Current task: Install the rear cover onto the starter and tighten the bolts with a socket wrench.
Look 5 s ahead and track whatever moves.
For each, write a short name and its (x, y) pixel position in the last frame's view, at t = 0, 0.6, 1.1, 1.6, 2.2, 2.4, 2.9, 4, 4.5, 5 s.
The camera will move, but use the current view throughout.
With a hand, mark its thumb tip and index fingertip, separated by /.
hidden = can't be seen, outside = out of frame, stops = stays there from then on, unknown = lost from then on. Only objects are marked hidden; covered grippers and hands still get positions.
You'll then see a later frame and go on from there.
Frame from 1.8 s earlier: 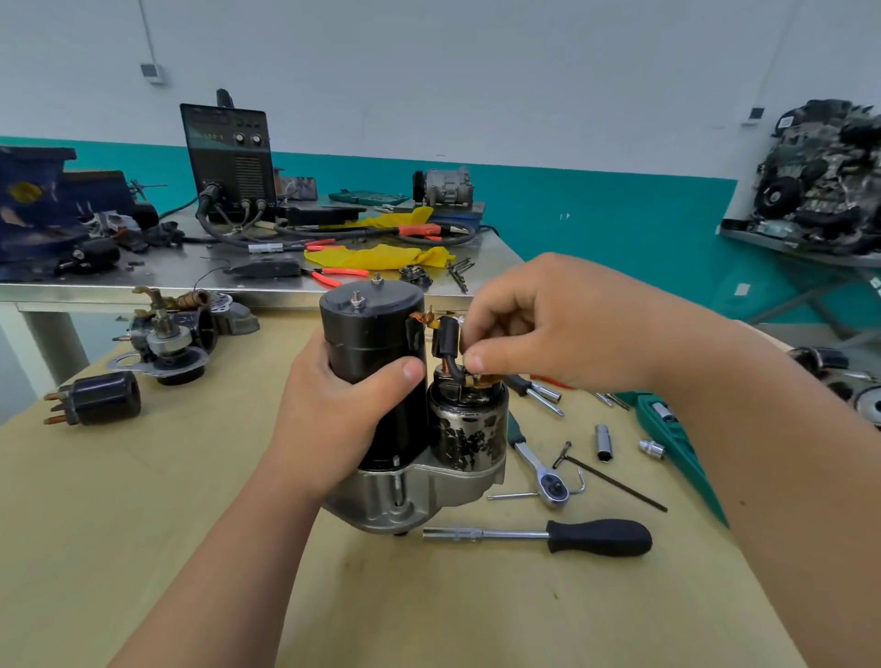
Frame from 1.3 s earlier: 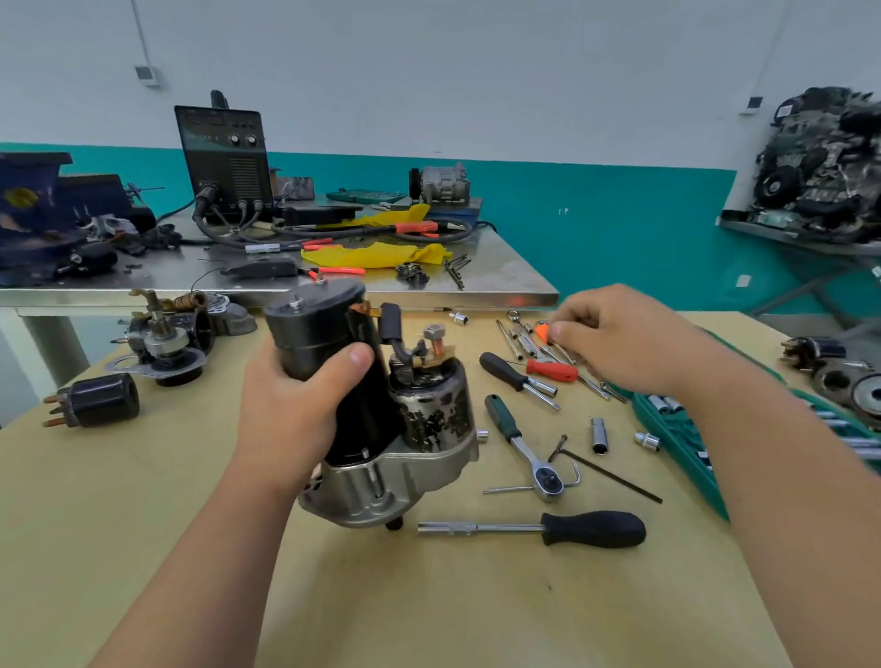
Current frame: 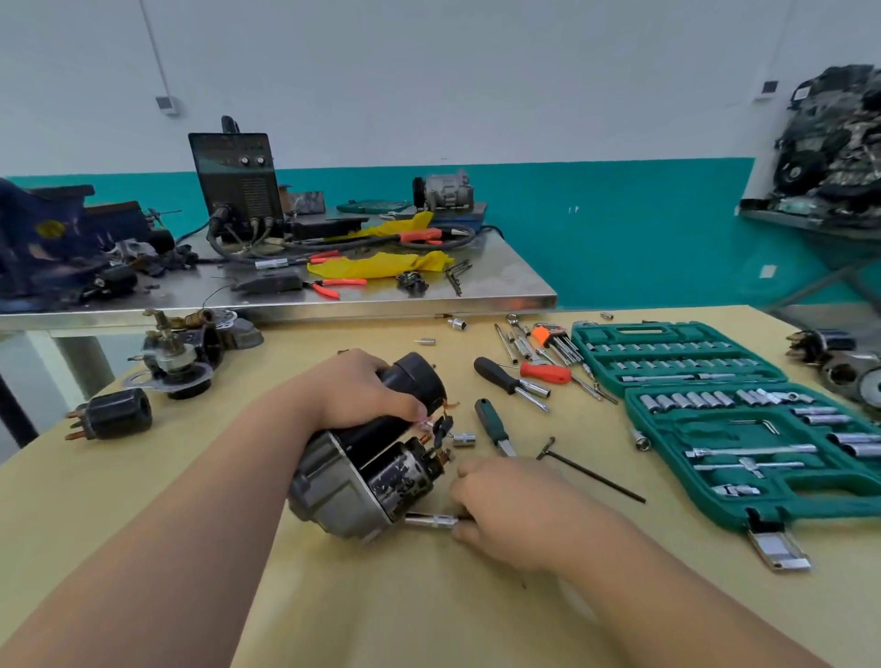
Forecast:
black and silver starter motor: (369, 455) (355, 436) (374, 457) (374, 457) (374, 457) (374, 457) (374, 457) (396, 483) (292, 466) (277, 474)
black-handled socket driver: (461, 523) (564, 516) (586, 471) (533, 428) (519, 476) (503, 461) (511, 476) (554, 413) (489, 477) (457, 495)
wide deep chrome socket: hidden hidden hidden (553, 406) (568, 416) (574, 419) hidden (445, 407) (382, 500) (348, 502)
slim deep chrome socket: (427, 521) hidden hidden (545, 389) (588, 379) hidden hidden (539, 385) stops
left hand: (428, 413)/(399, 406) (486, 441)/(458, 466) (519, 448)/(492, 454) (554, 432)/(540, 399) (533, 481)/(524, 479) (523, 464)/(517, 463) (532, 478)/(523, 479) (437, 407)/(405, 404) (327, 406)/(318, 391) (318, 404)/(314, 393)
right hand: (442, 524)/(453, 501) (462, 453)/(466, 486) (547, 376)/(538, 397) (549, 353)/(528, 368) (602, 335)/(563, 351) (565, 355)/(534, 392) (561, 357)/(539, 375) (582, 396)/(564, 409) (515, 449)/(508, 470) (488, 481)/(471, 480)

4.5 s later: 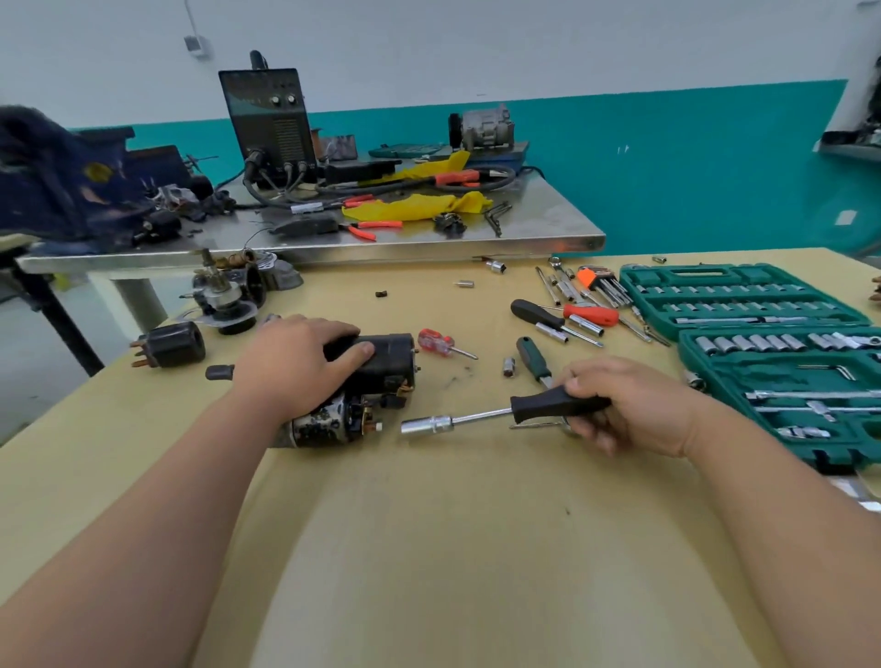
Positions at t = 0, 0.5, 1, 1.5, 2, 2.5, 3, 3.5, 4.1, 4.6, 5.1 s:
black and silver starter motor: (337, 393) (324, 399) (286, 366) (314, 374) (317, 377) (307, 376) (302, 367) (296, 367) stops
black-handled socket driver: (534, 406) (508, 420) (497, 430) (500, 432) (500, 426) (485, 401) (469, 364) (458, 352) (467, 361) (456, 361) (468, 381)
green-handled ratchet wrench: (541, 372) (541, 372) (541, 372) (536, 368) (646, 396) (624, 417) (607, 410) (590, 412) (604, 413) (571, 398) (583, 426)
wide deep chrome socket: (424, 427) (395, 426) hidden hidden hidden hidden hidden hidden hidden hidden hidden
left hand: (369, 338)/(359, 325) (359, 336)/(355, 326) (410, 397)/(406, 368) (433, 424)/(420, 424) (438, 425)/(420, 426) (418, 408)/(396, 410) (406, 378)/(385, 383) (395, 374)/(377, 373) (400, 382)/(382, 381) (393, 380)/(377, 379) (406, 393)/(386, 395)
right hand: (559, 384)/(551, 405) (530, 415)/(513, 413) (511, 402)/(514, 420) (547, 390)/(568, 390) (614, 294)/(591, 329) (568, 343)/(562, 370) (566, 327)/(556, 355) (556, 322)/(550, 353) (549, 324)/(545, 359) (547, 367)/(522, 279) (514, 384)/(495, 353)

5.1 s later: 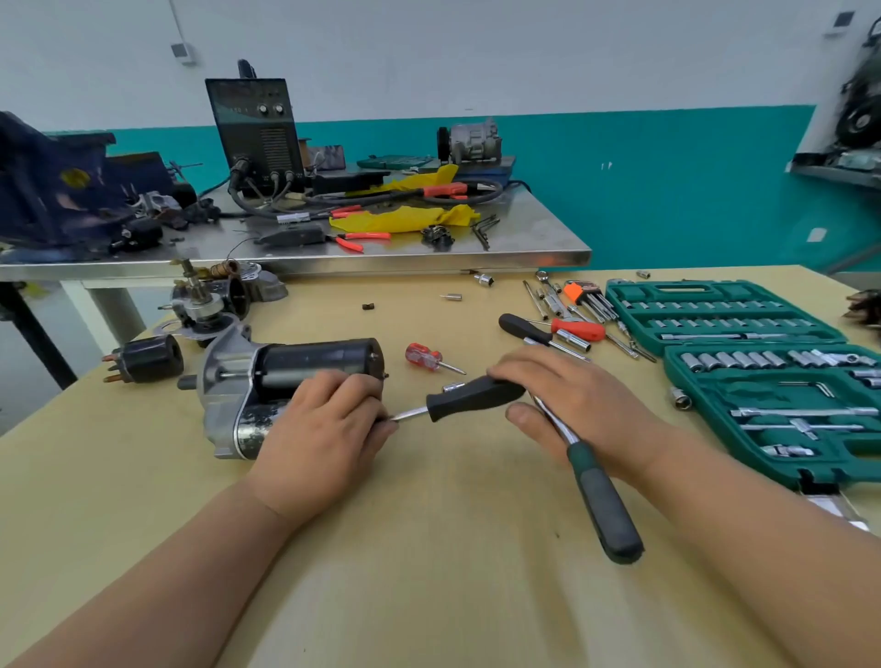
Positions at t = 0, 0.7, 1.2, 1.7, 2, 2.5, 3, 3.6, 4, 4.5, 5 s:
black and silver starter motor: (275, 386) (304, 405) (285, 412) (266, 392) (265, 391) (260, 392) stops
black-handled socket driver: (457, 399) (457, 459) (444, 451) (448, 467) (443, 468) (438, 467) (436, 474) (431, 466) stops
green-handled ratchet wrench: (574, 448) (556, 398) (567, 468) (535, 393) (558, 526) (546, 481) (530, 400) (537, 503) (535, 501) (532, 432) (519, 396)
wide deep chrome socket: hidden (338, 447) (324, 459) (349, 460) (350, 459) (337, 457) (334, 460) hidden hidden hidden (328, 457)
left hand: (393, 412)/(372, 412) (342, 341)/(313, 357) (290, 335)/(283, 355) (366, 463)/(354, 449) (362, 462)/(352, 450) (358, 465)/(342, 447) (354, 470)/(335, 454) (356, 455)/(338, 453) (355, 459)/(334, 457) (352, 469)/(345, 456) (356, 473)/(333, 453)
right hand: (504, 403)/(485, 370) (496, 399)/(492, 437) (507, 466)/(469, 451) (502, 422)/(503, 435) (503, 501)/(481, 461) (493, 484)/(511, 478) (489, 426)/(519, 457) (479, 481)/(518, 472) (479, 481)/(519, 474) (464, 439)/(507, 466) (479, 405)/(512, 445)

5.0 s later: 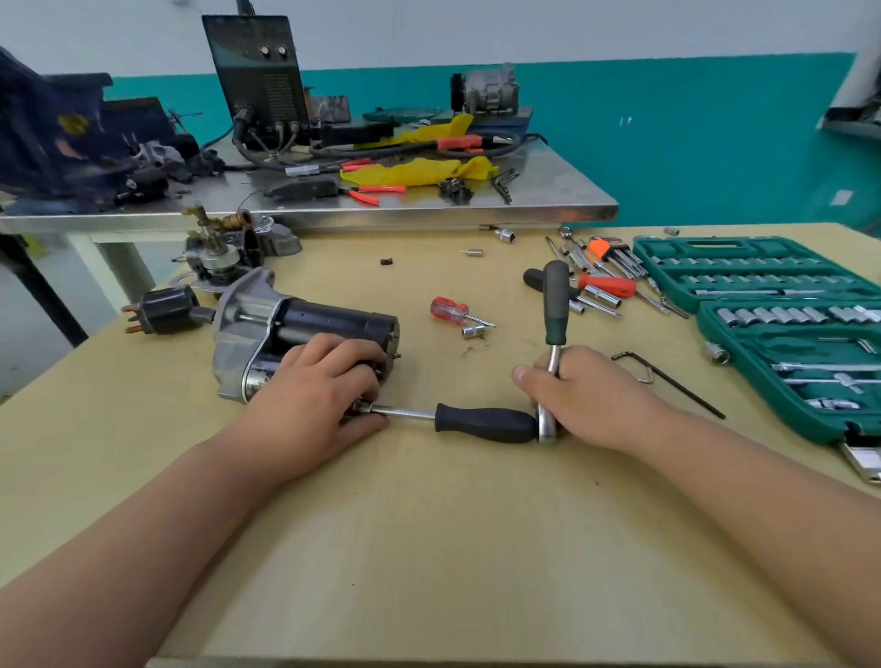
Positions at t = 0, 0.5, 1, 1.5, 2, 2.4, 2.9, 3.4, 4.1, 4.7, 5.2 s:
black-handled socket driver: (463, 420) (460, 410) (461, 412) (458, 421) (456, 423) (455, 417) (453, 411) (452, 420) (449, 411) (451, 397) (452, 404)
green-handled ratchet wrench: (555, 347) (576, 412) (576, 468) (572, 362) (559, 351) (553, 345) (567, 452) (553, 346) (568, 417) (564, 402) (564, 446)
left hand: (389, 421)/(365, 403) (384, 412)/(365, 403) (385, 408)/(372, 407) (385, 418)/(369, 405) (361, 412)/(351, 396) (368, 408)/(349, 397) (366, 407)/(356, 399) (368, 408)/(357, 395) (367, 409)/(354, 390) (362, 406)/(352, 396) (368, 401)/(360, 395)
right hand: (514, 355)/(546, 396) (514, 391)/(550, 407) (515, 429)/(540, 425) (502, 378)/(536, 412) (507, 375)/(542, 404) (500, 367)/(542, 398) (503, 418)/(538, 420) (498, 358)/(534, 393) (495, 401)/(536, 411) (497, 377)/(529, 392) (499, 421)/(529, 414)

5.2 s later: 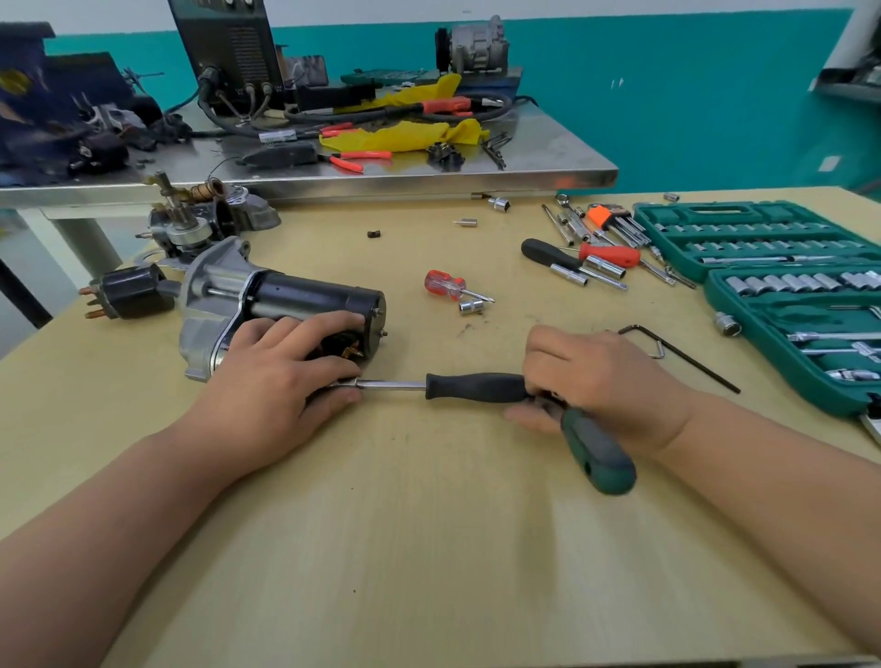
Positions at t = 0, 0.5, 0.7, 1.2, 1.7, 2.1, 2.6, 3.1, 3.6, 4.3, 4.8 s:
black and silver starter motor: (264, 311) (265, 311) (264, 310) (264, 310) (282, 317) (292, 312) (315, 320) (333, 282) (339, 258) (337, 315) (335, 319)
black-handled socket driver: (454, 387) (450, 400) (448, 402) (450, 397) (450, 400) (462, 390) (507, 392) (502, 326) (485, 271) (515, 287) (519, 293)
green-handled ratchet wrench: (578, 430) (569, 334) (571, 340) (582, 347) (576, 333) (577, 310) (632, 311) (643, 299) (598, 222) (644, 202) (674, 301)
wide deep chrome socket: (344, 383) (344, 386) (342, 389) (342, 385) (319, 382) (330, 379) (370, 391) (374, 318) (369, 248) (382, 280) (378, 282)
left hand: (363, 387)/(353, 380) (366, 392)/(353, 385) (373, 388)/(350, 391) (367, 389)/(353, 383) (325, 403)/(281, 331) (340, 377)/(300, 332) (374, 392)/(331, 346) (383, 328)/(352, 285) (383, 270)/(365, 224) (401, 281)/(380, 233) (408, 304)/(384, 241)
right hand: (507, 404)/(539, 395) (497, 352)/(541, 377) (496, 373)/(527, 389) (502, 360)/(539, 386) (513, 328)/(527, 385) (534, 287)/(529, 366) (543, 343)/(539, 369) (552, 285)/(528, 311) (530, 229)/(505, 263) (568, 257)/(550, 288) (582, 264)/(556, 285)

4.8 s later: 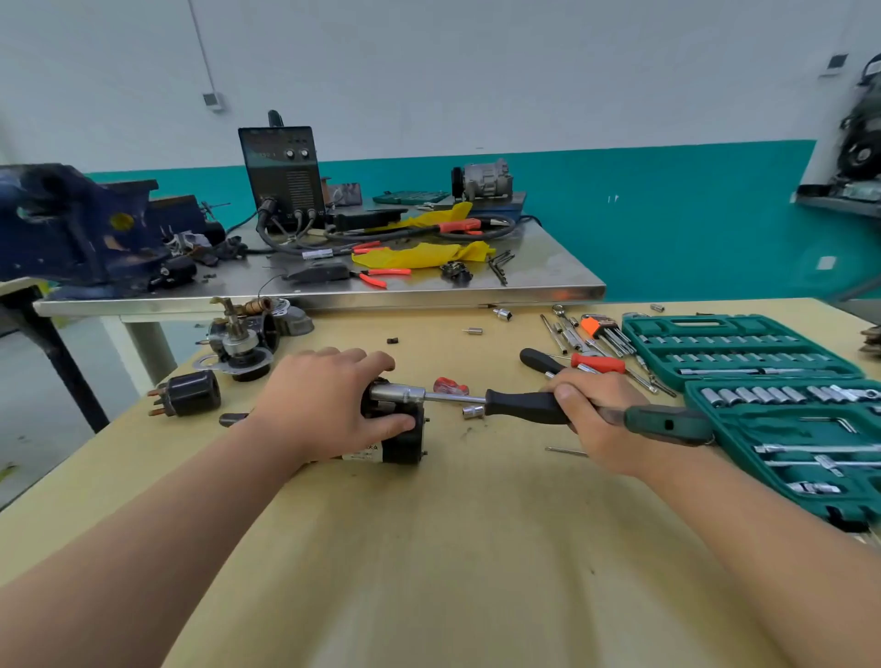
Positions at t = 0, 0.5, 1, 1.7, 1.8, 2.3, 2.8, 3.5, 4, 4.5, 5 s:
black and silver starter motor: (355, 427) (354, 439) (333, 443) (430, 471) (450, 471) (463, 453) (441, 447) (450, 456) (457, 452) (457, 488) (431, 524)
black-handled socket driver: (509, 405) (513, 408) (565, 389) (508, 389) (499, 394) (473, 386) stops
green-handled ratchet wrench: (633, 419) (647, 392) (679, 365) (598, 383) (591, 384) (578, 412) stops
wide deep chrome socket: (392, 393) (393, 398) (475, 355) (468, 366) (462, 366) (448, 358) stops
left hand: (415, 416)/(398, 361) (412, 411)/(376, 373) (371, 411)/(349, 388) (471, 446)/(454, 420) (494, 449)/(476, 423) (438, 374)/(452, 362) (390, 369)/(433, 393) (398, 377)/(431, 400) (392, 394)/(424, 390) (473, 526)/(417, 433) (446, 572)/(404, 496)
right hand: (558, 384)/(538, 401) (554, 386)/(549, 418) (614, 374)/(603, 412) (535, 387)/(531, 411) (526, 398)/(522, 422) (485, 453)/(472, 383) (438, 469)/(452, 388) (454, 467)/(459, 393) (478, 479)/(482, 385) (500, 555)/(499, 411) (473, 559)/(454, 472)

